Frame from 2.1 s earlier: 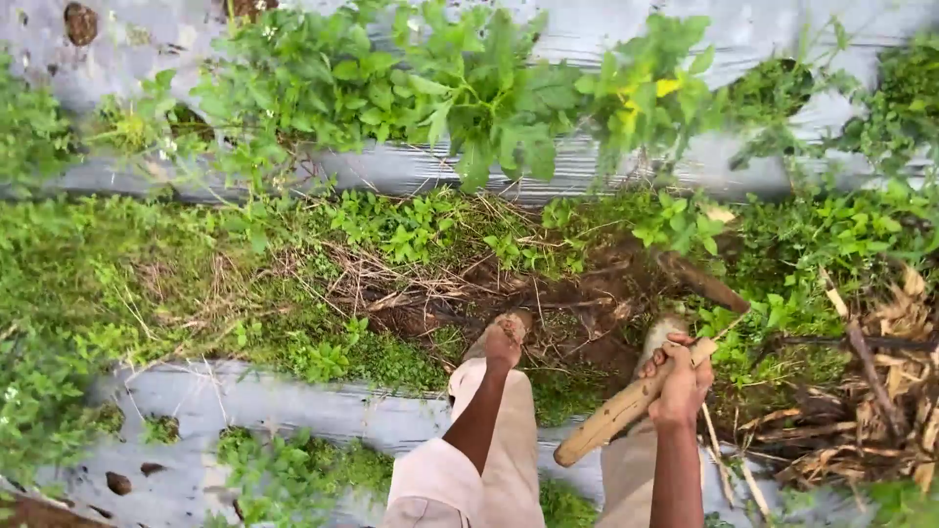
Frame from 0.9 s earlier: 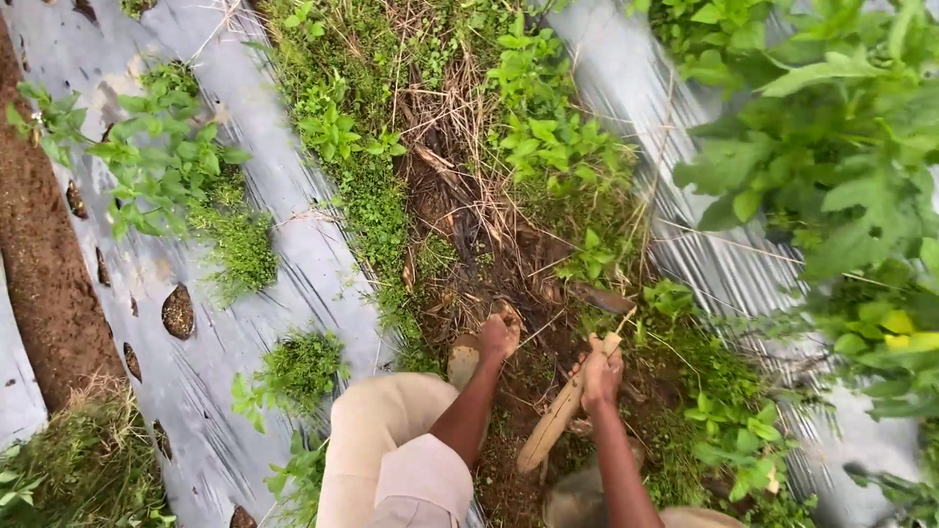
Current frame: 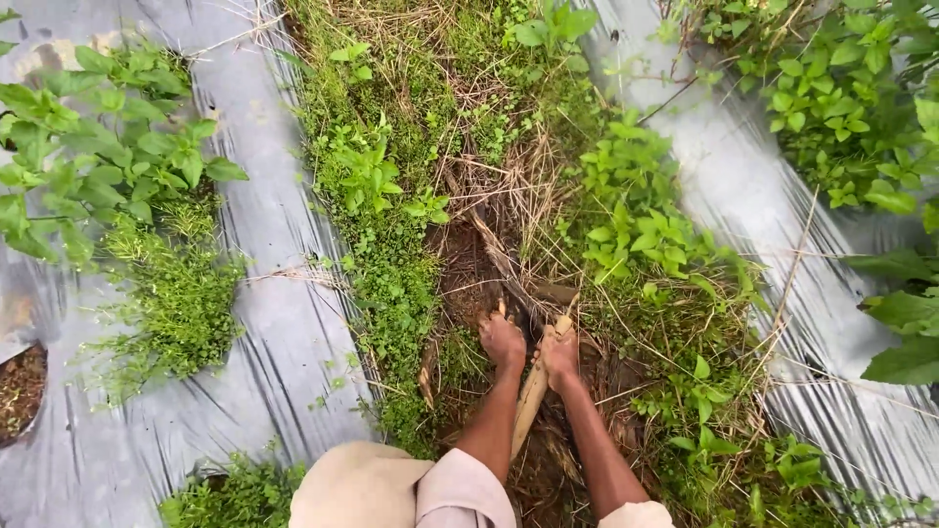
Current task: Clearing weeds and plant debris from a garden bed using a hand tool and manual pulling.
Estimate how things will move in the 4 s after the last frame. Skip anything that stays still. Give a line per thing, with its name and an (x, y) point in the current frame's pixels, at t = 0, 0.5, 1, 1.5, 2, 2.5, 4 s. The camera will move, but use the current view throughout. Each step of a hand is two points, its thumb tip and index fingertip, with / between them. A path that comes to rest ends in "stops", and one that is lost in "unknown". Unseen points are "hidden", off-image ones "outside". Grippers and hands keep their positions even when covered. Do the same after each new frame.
small hoe with wooden handle: (543, 370) (552, 388) (622, 421) (590, 452) (575, 472) (728, 522) (693, 492)
bundle of dark woody stalks: (511, 279) (518, 305) (550, 352) (544, 351) (517, 353) (531, 378) (480, 295)
left hand: (499, 319)/(504, 326) (533, 350)/(513, 356) (558, 371)/(555, 382) (584, 366)/(523, 376) (563, 381)/(510, 381) outside/(653, 485) (506, 314)/(481, 319)
right hand: (545, 332)/(549, 336) (547, 336)/(563, 336) (604, 373)/(611, 375) (601, 406)/(597, 409) (576, 425)/(577, 428) (739, 472)/(739, 471) (705, 442)/(702, 441)

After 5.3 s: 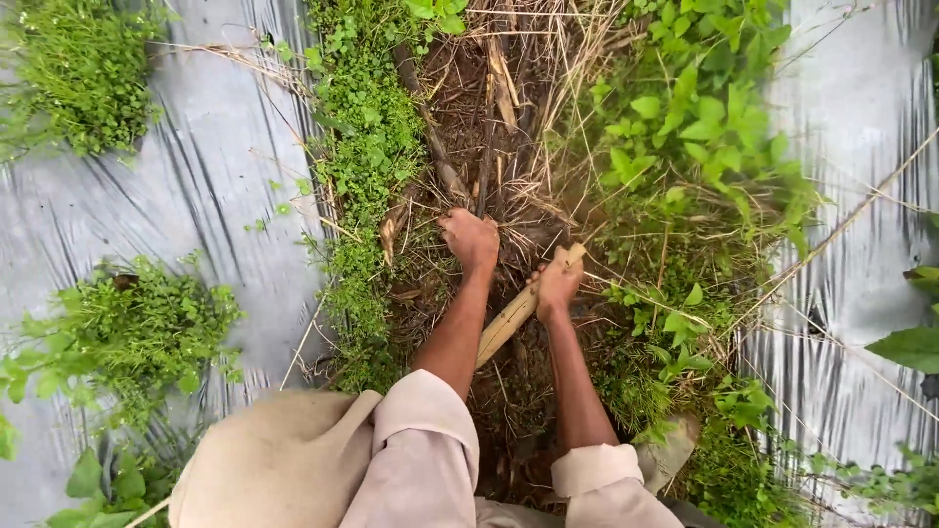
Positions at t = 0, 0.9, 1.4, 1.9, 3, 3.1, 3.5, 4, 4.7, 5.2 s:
small hoe with wooden handle: (534, 298) (535, 323) (582, 361) hidden hidden hidden hidden hidden hidden hidden
bundle of dark woody stalks: (462, 191) (476, 197) (521, 170) (735, 79) hidden hidden outside outside outside outside
left hand: (497, 228)/(470, 223) (520, 231)/(504, 247) (590, 221)/(549, 242) unknown
right hand: (560, 247)/(555, 251) (552, 271)/(545, 278) (630, 278)/(609, 292) unknown

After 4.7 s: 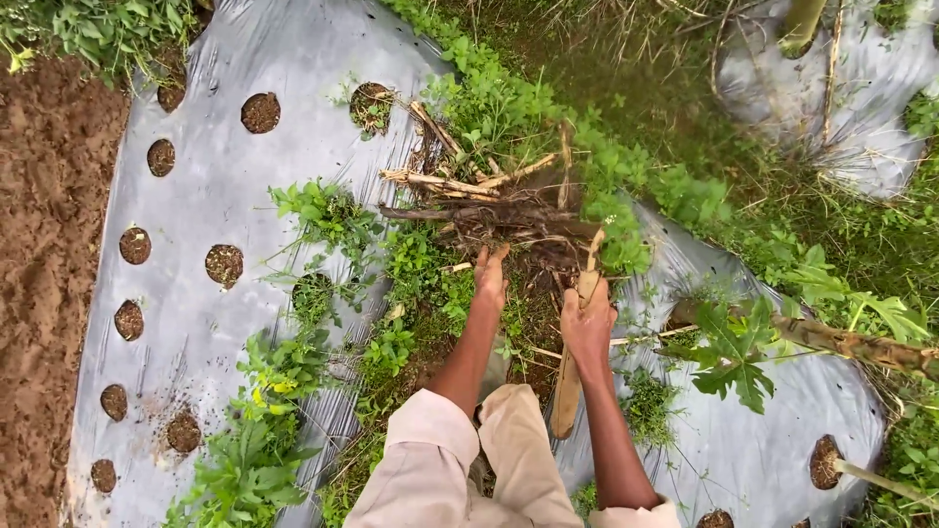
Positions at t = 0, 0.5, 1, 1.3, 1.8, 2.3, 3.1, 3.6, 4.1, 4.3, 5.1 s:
small hoe with wooden handle: (578, 334) (551, 396) (554, 408) (468, 447) outside outside outside outside outside outside outside
left hand: (511, 244)/(485, 248) (532, 313)/(524, 297) (420, 441)/(417, 419) outside/(356, 515) outside outside outside outside outside outside outside
right hand: (576, 297)/(585, 282) (543, 331)/(531, 331) (540, 356)/(546, 357) (429, 401)/(434, 400) outside outside outside outside outside outside outside

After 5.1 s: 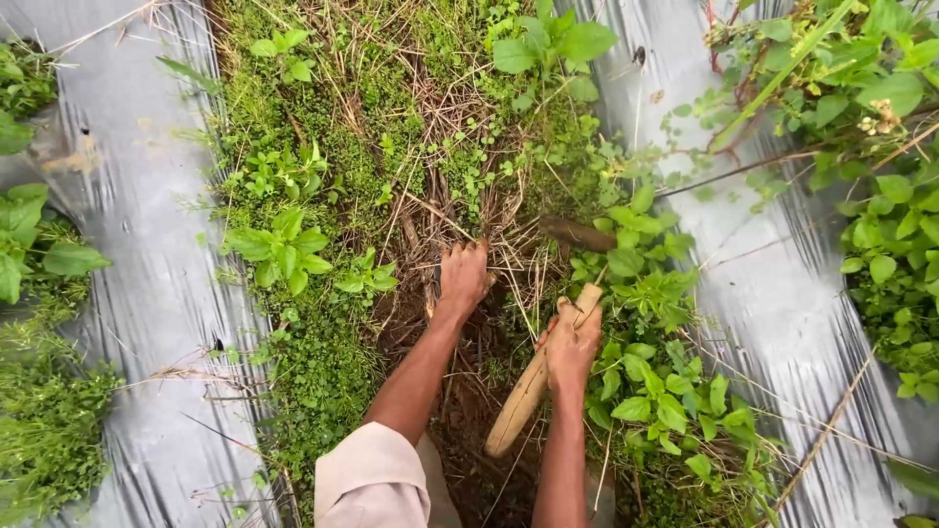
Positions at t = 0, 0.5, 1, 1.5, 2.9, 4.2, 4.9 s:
small hoe with wooden handle: (555, 352) (547, 348) (541, 345) (531, 361) (542, 340) (550, 384) (528, 396)
clump of dry straw and weeds: (477, 242) (462, 260) (391, 250) (424, 259) (424, 259) (424, 259) (362, 253)
left hand: (481, 282)/(480, 249) (490, 298)/(484, 282) (361, 290)/(358, 284) (429, 280)/(370, 254) (502, 295)/(501, 309) (510, 374)/(516, 316) (430, 269)/(423, 264)
right hand: (569, 308)/(573, 301) (564, 302)/(569, 294) (561, 300)/(559, 296) (553, 320)/(556, 322) (567, 309)/(574, 310) (579, 339)/(581, 339) (546, 347)/(546, 345)

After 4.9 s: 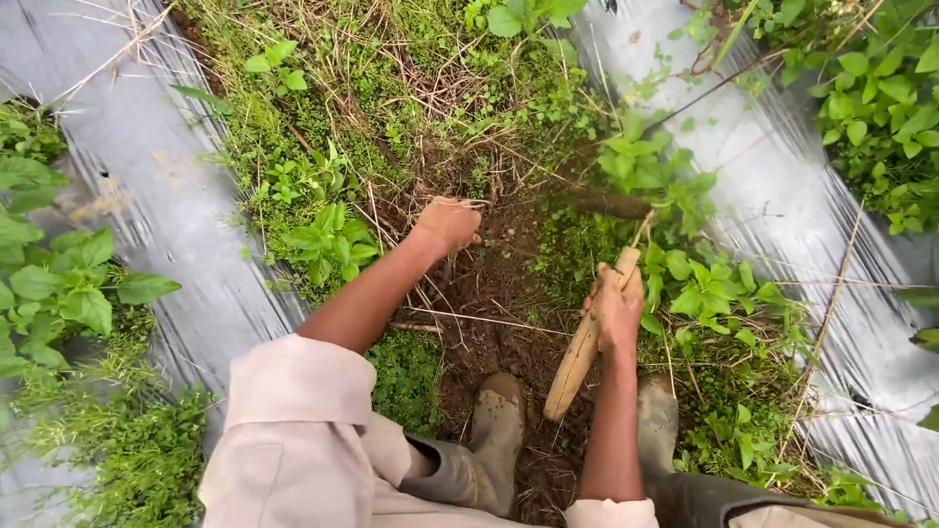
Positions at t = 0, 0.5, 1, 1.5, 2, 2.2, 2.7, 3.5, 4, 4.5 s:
small hoe with wooden handle: (600, 315) (511, 259) (518, 199) (490, 229) (478, 233) (488, 232) (489, 268) (424, 321) (479, 293) (469, 265)
clump of dry straw and weeds: (440, 213) (419, 151) (430, 135) (416, 116) (431, 148) (433, 151) (427, 185) (307, 227) (314, 246) (327, 246)
left hand: (467, 238)/(458, 236) (451, 202)/(457, 182) (471, 205)/(465, 190) (449, 158)/(424, 161) (460, 177)/(442, 181) (463, 181)/(452, 193) (456, 208)/(450, 212) (357, 282)/(360, 268) (343, 301)/(362, 271) (274, 281)/(245, 300)
right hand: (606, 268)/(603, 268) (509, 213)/(517, 213) (518, 153)/(521, 153) (493, 190)/(495, 195) (478, 195)/(479, 203) (483, 188)/(484, 195) (482, 219)/(482, 225) (400, 275)/(404, 279) (469, 253)/(471, 255) (446, 232)/(452, 228)

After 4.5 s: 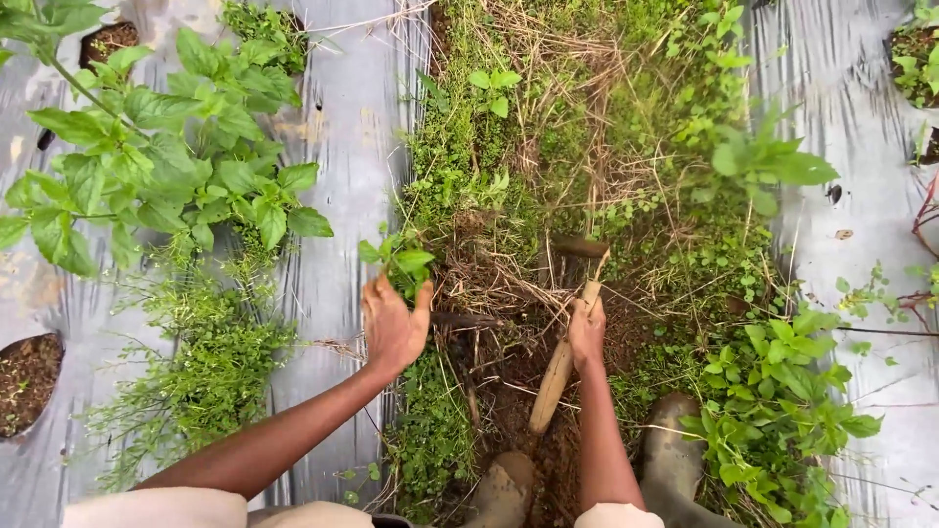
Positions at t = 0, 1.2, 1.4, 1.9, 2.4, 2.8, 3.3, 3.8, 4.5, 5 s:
small hoe with wooden handle: (572, 345) (542, 373) (542, 381) (554, 395) (593, 397) (602, 380) (607, 338) (614, 279) (651, 241) (623, 254)
clump of dry straw and weeds: (484, 271) (522, 265) (518, 267) (533, 261) (595, 214) (607, 212) (592, 194) (569, 153) (585, 174) (583, 191)
left hand: (430, 279)/(388, 275) (511, 312)/(477, 295) (494, 311)/(472, 317) (509, 305)/(474, 306) (582, 289)/(547, 275) (582, 274)/(552, 271) (558, 257)/(549, 259) (522, 194)/(519, 206) (555, 185)/(534, 194) (554, 208)/(545, 222)
right hand: (571, 305)/(573, 301) (549, 323)/(543, 330) (542, 330)/(538, 336) (553, 337)/(553, 343) (607, 337)/(597, 339) (621, 323)/(607, 327) (609, 290)/(602, 289) (613, 239)/(611, 235) (677, 202)/(667, 211) (649, 217)/(640, 223)

